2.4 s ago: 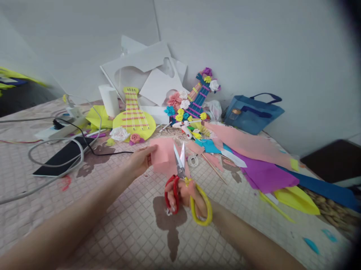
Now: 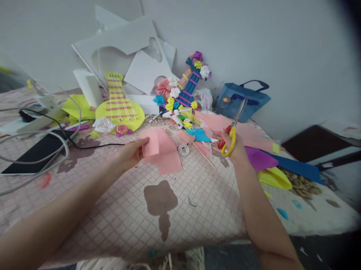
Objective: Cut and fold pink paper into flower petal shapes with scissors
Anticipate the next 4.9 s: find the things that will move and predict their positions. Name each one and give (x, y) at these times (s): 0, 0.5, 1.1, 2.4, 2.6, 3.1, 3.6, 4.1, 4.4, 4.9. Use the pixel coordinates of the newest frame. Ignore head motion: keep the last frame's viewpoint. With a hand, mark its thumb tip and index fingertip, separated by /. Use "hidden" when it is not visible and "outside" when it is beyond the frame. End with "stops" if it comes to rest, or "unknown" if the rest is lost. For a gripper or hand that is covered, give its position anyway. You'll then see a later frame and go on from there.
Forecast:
scissors with red and yellow handles: (232, 131) (184, 162) (164, 183) (167, 176) (167, 176) stops
small pink paper square: (139, 134) (148, 141) (140, 134) (148, 142) (148, 143) (149, 143) (149, 141) (149, 142) stops
right hand: (221, 129)/(219, 133) (195, 157)/(169, 174) (176, 176)/(148, 202) (176, 170)/(154, 196) (176, 169)/(154, 195) (178, 167)/(160, 194) (181, 166)/(165, 195) (181, 169)/(165, 195) (180, 167)/(160, 196) (180, 166)/(163, 194)

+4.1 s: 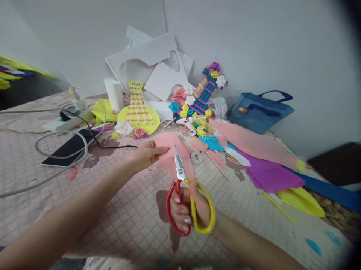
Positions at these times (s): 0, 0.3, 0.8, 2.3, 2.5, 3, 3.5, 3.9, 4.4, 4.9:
small pink paper square: (165, 147) (166, 148) (167, 149) (168, 151) (169, 151) (169, 152) (170, 155) (170, 155) (172, 158) (172, 159)
left hand: (169, 150)/(171, 145) (171, 151)/(172, 146) (172, 153)/(174, 148) (174, 157)/(176, 152) (173, 157)/(175, 152) (173, 159)/(176, 153) (174, 161)/(178, 153) (174, 161)/(178, 156) (176, 165)/(180, 159) (176, 161)/(179, 158)
right hand: (197, 178)/(179, 203) (195, 175)/(175, 203) (196, 174)/(178, 201) (195, 173)/(178, 198) (195, 173)/(180, 199) (195, 173)/(178, 200) (194, 172)/(180, 197) (194, 173)/(179, 196) (196, 171)/(179, 194) (195, 172)/(180, 193)

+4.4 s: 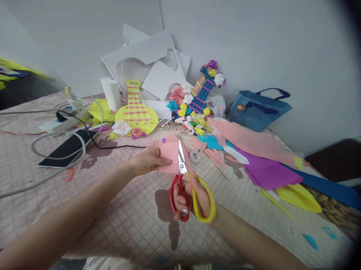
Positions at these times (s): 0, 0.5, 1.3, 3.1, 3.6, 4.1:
scissors with red and yellow handles: (185, 176) (185, 176) (185, 176) (206, 157) (215, 156) (218, 155)
small pink paper square: (170, 157) (170, 159) (169, 158) (152, 139) (151, 147) (153, 146)
left hand: (174, 164)/(178, 158) (174, 160)/(177, 157) (171, 153)/(173, 157) (155, 136)/(151, 142) (154, 143)/(149, 141) (158, 156)/(158, 156)
right hand: (194, 170)/(177, 193) (193, 170)/(179, 192) (193, 171)/(179, 192) (200, 158)/(200, 165) (213, 155)/(218, 157) (219, 157)/(223, 159)

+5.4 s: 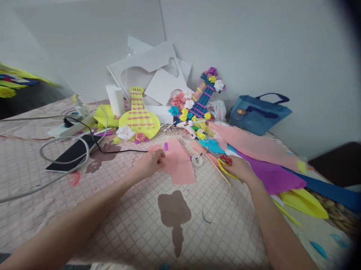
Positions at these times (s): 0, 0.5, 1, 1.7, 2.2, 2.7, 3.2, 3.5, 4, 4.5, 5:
scissors with red and yellow handles: (220, 160) (221, 161) (224, 160) (225, 160) (226, 159) (231, 159) stops
small yellow paper strip: hidden hidden hidden hidden hidden hidden hidden (202, 129) (200, 140) (183, 161) (179, 162)
left hand: (161, 164)/(164, 160) (164, 159)/(168, 158) (167, 157)/(169, 155) (169, 158)/(172, 151) (169, 162)/(173, 156) (168, 159)/(170, 154) (168, 157)/(170, 154) (168, 157)/(169, 154) (168, 157)/(170, 154) (181, 170)/(183, 155) (180, 168)/(175, 169)
right hand: (222, 164)/(226, 164) (221, 165)/(226, 165) (222, 165)/(227, 165) (221, 163)/(227, 163) (223, 163)/(229, 162) (223, 153)/(223, 152) (199, 145)/(199, 143) (204, 138)/(203, 136) (202, 146)/(201, 147) (187, 161)/(189, 162) (191, 158)/(185, 166)

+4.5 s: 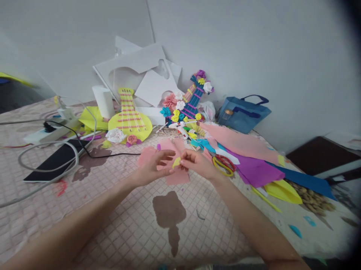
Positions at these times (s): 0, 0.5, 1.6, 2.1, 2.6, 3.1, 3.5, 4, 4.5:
small yellow paper strip: (177, 162) (173, 163) (173, 168) (173, 167) (172, 171) (171, 173) (171, 173) (171, 170) (133, 141)
left hand: (175, 171)/(177, 156) (174, 169)/(169, 170) (175, 169)/(167, 174) (175, 168)/(168, 172) (177, 171)/(171, 175) (177, 170)/(170, 174) (176, 170)/(170, 174) (175, 168)/(170, 171) (139, 143)/(137, 146)
right hand: (181, 161)/(182, 162) (184, 159)/(179, 166) (176, 166)/(179, 172) (178, 164)/(178, 164) (176, 167)/(178, 171) (175, 171)/(175, 170) (178, 165)/(179, 169) stops

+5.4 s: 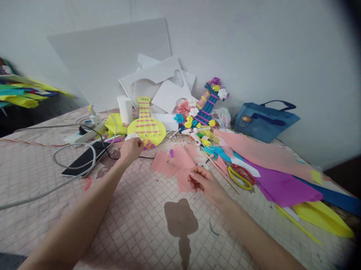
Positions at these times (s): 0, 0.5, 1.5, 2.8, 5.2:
scissors with red and yellow handles: (234, 171) (234, 171) (234, 171) (234, 171) (239, 151)
small yellow paper strip: (146, 143) (149, 144) (183, 173) (203, 166) (181, 164)
left hand: (143, 145)/(141, 147) (150, 144)/(147, 148) (184, 172)/(180, 174) (186, 173)/(186, 167) (182, 164)/(177, 169)
right hand: (191, 173)/(193, 177) (191, 173)/(192, 178) (188, 175)/(191, 179) (206, 165)/(208, 167) (240, 156)/(231, 157)

